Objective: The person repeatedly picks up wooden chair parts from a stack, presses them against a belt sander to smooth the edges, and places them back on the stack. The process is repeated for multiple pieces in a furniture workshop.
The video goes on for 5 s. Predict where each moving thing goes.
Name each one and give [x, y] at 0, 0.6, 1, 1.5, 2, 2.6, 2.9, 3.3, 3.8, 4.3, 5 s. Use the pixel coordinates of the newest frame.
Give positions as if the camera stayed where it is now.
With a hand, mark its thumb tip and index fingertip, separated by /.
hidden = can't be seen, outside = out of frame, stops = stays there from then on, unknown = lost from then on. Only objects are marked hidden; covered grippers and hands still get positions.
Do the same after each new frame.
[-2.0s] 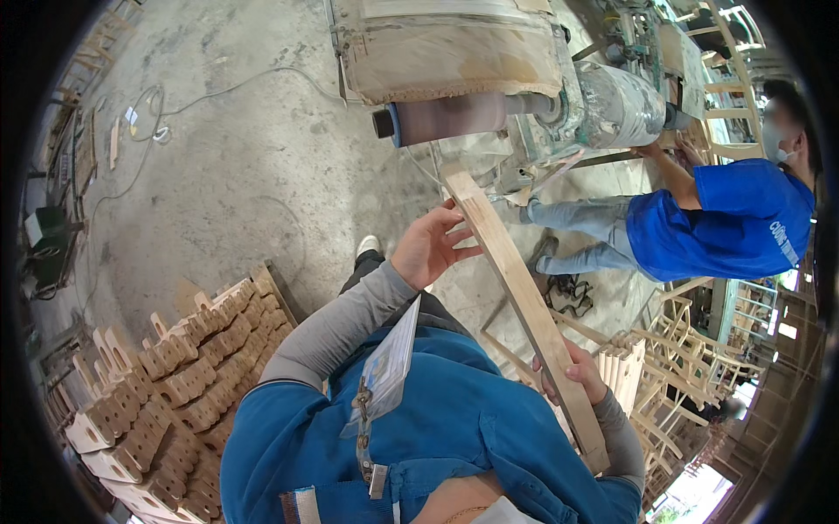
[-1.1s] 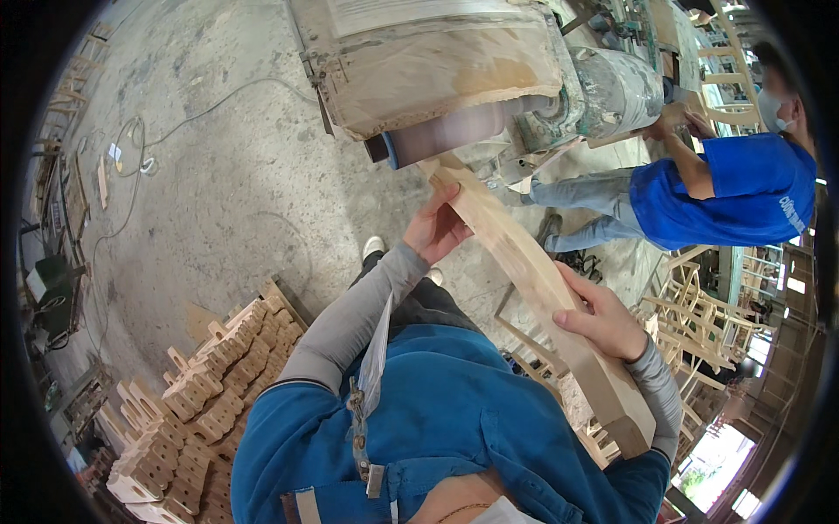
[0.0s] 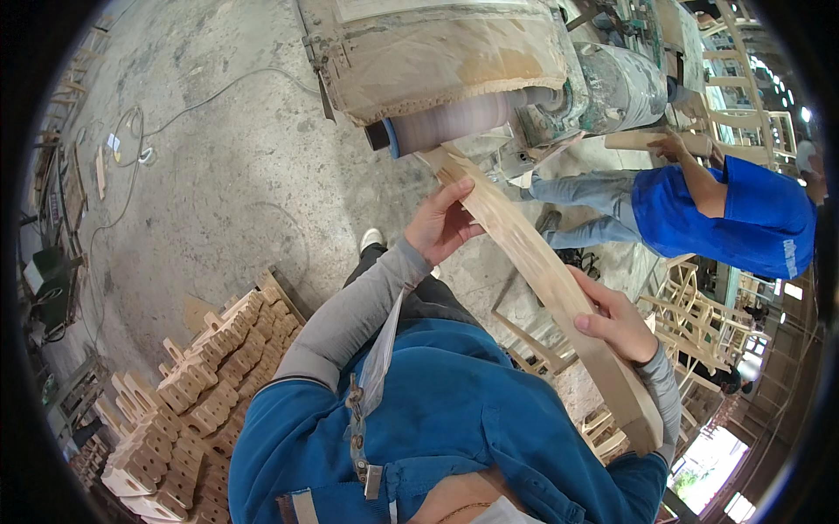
curved wooden chair slat with slots: [548, 278] [543, 287] [533, 291] [529, 297] [530, 300] [540, 344] [548, 369] [624, 336] [610, 317] [553, 334] [534, 295]
left hand: [465, 181]/[481, 179] [474, 186]/[481, 192] [468, 173]/[473, 184] [466, 168]/[471, 177] [470, 173]/[475, 184] [519, 330]/[540, 245] [515, 376]/[568, 331] [563, 358]/[608, 301] [625, 333]/[623, 299] [539, 253]/[533, 248] [476, 180]/[482, 190]
right hand: [575, 322]/[569, 268] [585, 297]/[536, 298] [574, 294]/[517, 296] [563, 291]/[509, 292] [577, 306]/[517, 301] [556, 354]/[529, 347] [537, 366]/[526, 336] [636, 337]/[616, 323] [586, 362]/[601, 308] [569, 368]/[544, 326] [545, 294]/[516, 277]

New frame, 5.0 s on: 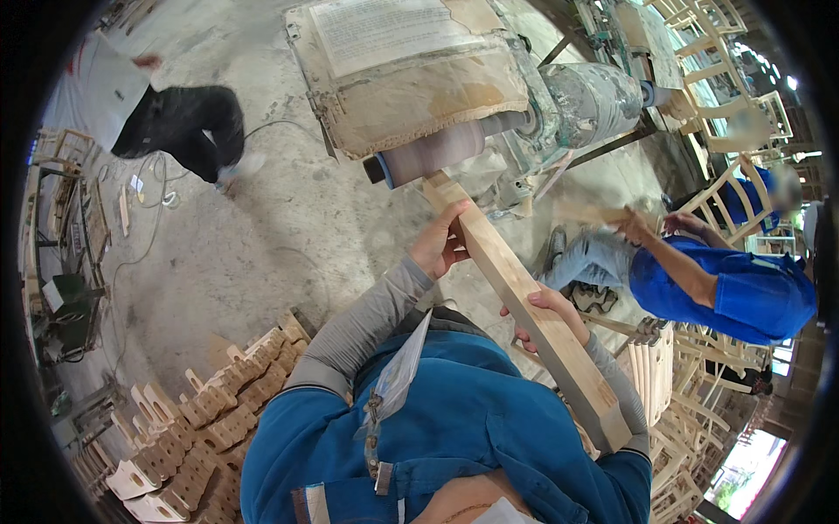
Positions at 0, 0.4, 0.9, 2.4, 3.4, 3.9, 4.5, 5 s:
curved wooden chair slat with slots: [527, 301] [525, 301] [521, 295] [519, 301] [523, 317] [524, 309] [520, 301] [535, 320]
left hand: [463, 202]/[472, 213] [459, 192]/[469, 206] [454, 184]/[466, 199] [456, 184]/[468, 201] [467, 203]/[479, 217] [463, 193]/[474, 208] [457, 186]/[469, 203] [486, 211]/[493, 221]
right hand: [533, 296]/[509, 286] [526, 284]/[498, 291] [520, 276]/[497, 279] [515, 280]/[493, 277] [527, 310]/[507, 295] [525, 293]/[498, 299] [516, 281]/[497, 273] [543, 323]/[519, 302]

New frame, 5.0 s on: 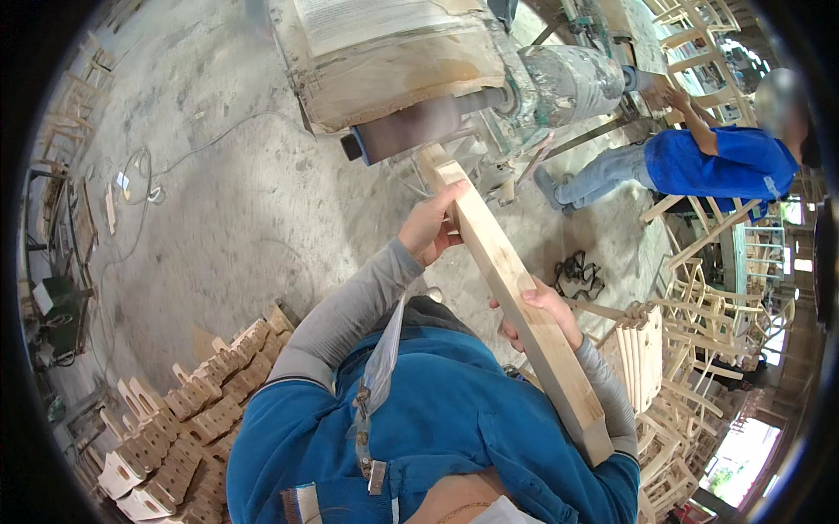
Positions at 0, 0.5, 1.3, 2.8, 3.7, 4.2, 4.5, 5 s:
curved wooden chair slat with slots: [518, 295] [551, 306] [539, 316] [508, 263] [505, 274] [499, 276] [497, 279] [513, 293]
left hand: [464, 185]/[473, 196] [558, 275]/[552, 243] [520, 241]/[517, 236] [415, 164]/[429, 168] [437, 178]/[444, 183] [433, 165]/[437, 171] [432, 166]/[440, 172] [444, 190]/[455, 200]
right hand: [526, 295]/[501, 278] [555, 368]/[536, 311] [556, 371]/[535, 319] [526, 289]/[519, 248] [549, 281]/[497, 293] [537, 281]/[483, 289] [535, 285]/[476, 305] [570, 313]/[506, 324]

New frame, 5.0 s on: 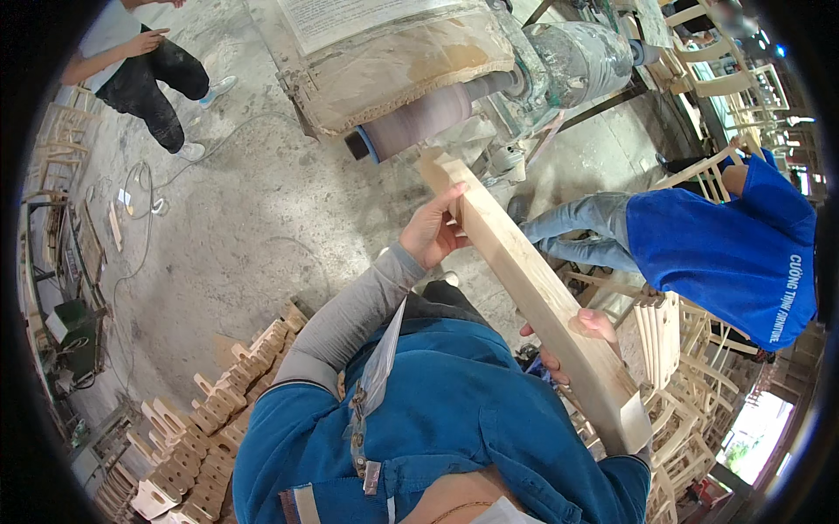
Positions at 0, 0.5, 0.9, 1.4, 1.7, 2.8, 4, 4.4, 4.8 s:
curved wooden chair slat with slots: [535, 288] [490, 214] [422, 154] [416, 136] [421, 123] [667, 383] [668, 380] [668, 409] [656, 420]
left hand: [456, 185]/[467, 192] [390, 192]/[414, 200] [374, 191]/[396, 198] [377, 187]/[393, 186] [383, 175]/[393, 169] [432, 168]/[454, 160] [585, 344]/[605, 309] [595, 337]/[610, 320] [596, 333]/[596, 324]
right hand: [594, 308]/[529, 320] [585, 289]/[601, 251] [489, 194]/[496, 171] [467, 173]/[478, 150] [483, 170]/[492, 142] [658, 329]/[681, 294] [533, 404]/[565, 373] [540, 415]/[574, 398] [566, 415]/[591, 399]

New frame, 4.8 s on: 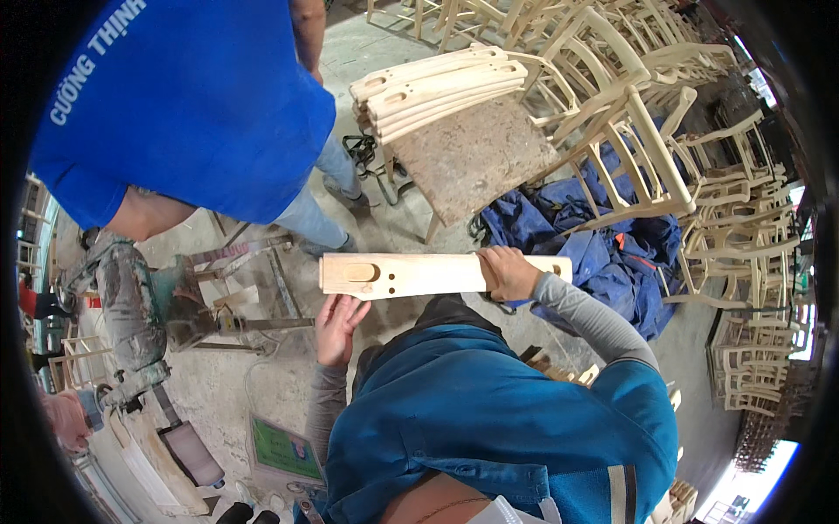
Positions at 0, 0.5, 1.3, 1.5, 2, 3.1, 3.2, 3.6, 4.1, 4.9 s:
curved wooden chair slat with slots: [443, 274] [511, 153] [511, 216] [511, 216] [511, 216] [511, 216] [511, 216] [511, 216] hidden hidden
curved wooden chair slat with slots: hidden hidden hidden hidden outside outside outside outside [305, 515] [286, 468]
left hand: [345, 298]/[345, 281] [399, 283]/[386, 278] [401, 350]/[384, 347] [397, 407]/[381, 403] outside outside outside outside outside/[279, 515] [271, 479]/[267, 462]
right hand: [493, 295]/[480, 252] [529, 174]/[512, 155] [450, 257]/[426, 254] [424, 311]/[402, 317] outside outside outside [363, 468]/[323, 472] [331, 408]/[331, 412] [341, 400]/[313, 390]

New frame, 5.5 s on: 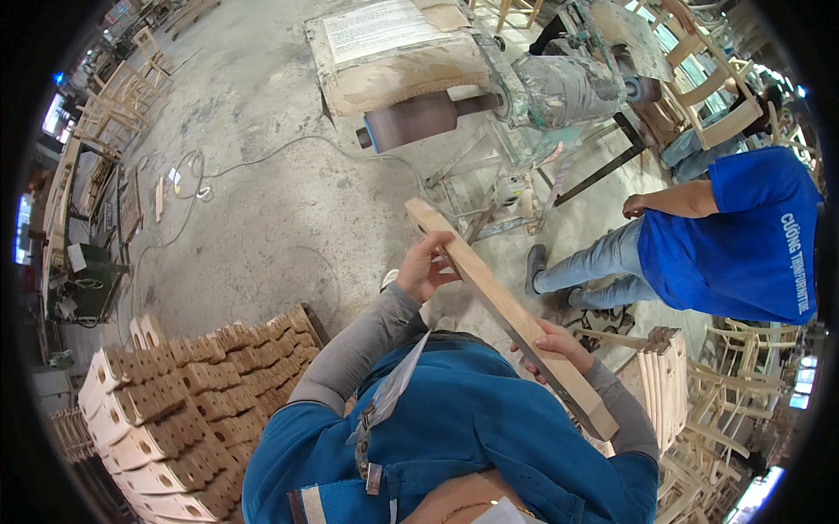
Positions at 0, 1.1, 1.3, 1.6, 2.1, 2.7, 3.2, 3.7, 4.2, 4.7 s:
curved wooden chair slat with slots: [511, 314] [461, 236] [458, 235] [451, 231] [450, 233] [455, 236] [458, 238] [448, 229] [451, 242] [458, 247]
left hand: [447, 234]/[452, 238] [417, 171]/[432, 182] [414, 167]/[429, 179] [413, 164]/[427, 175] [413, 164]/[429, 177] [415, 165]/[432, 178] [422, 171]/[433, 183] [414, 164]/[430, 176] [413, 174]/[430, 185] [419, 174]/[434, 185]
right hand: [538, 342]/[516, 318] [485, 257]/[479, 241] [478, 250]/[472, 236] [469, 244]/[466, 231] [466, 243]/[466, 230] [472, 257]/[467, 245] [486, 262]/[478, 247] [469, 245]/[465, 231] [478, 268]/[472, 249] [482, 269]/[476, 251]

